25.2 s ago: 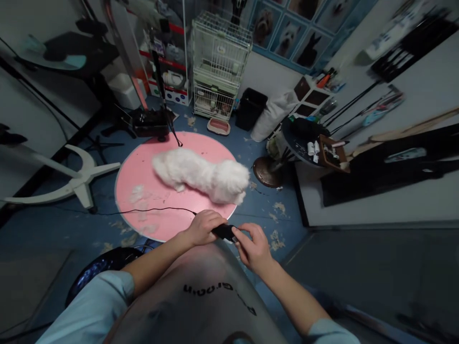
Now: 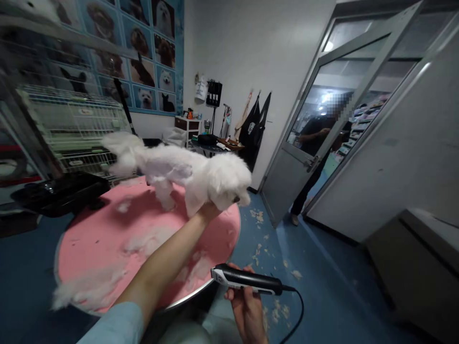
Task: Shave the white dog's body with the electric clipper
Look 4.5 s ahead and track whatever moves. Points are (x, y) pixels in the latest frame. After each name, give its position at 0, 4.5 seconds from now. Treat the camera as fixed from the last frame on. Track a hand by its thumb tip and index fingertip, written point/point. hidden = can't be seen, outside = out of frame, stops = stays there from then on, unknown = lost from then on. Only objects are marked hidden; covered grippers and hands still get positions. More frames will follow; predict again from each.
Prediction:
black corded electric clipper: (246, 280) (236, 189)
right hand: (247, 286)/(243, 271) (219, 193)/(222, 183)

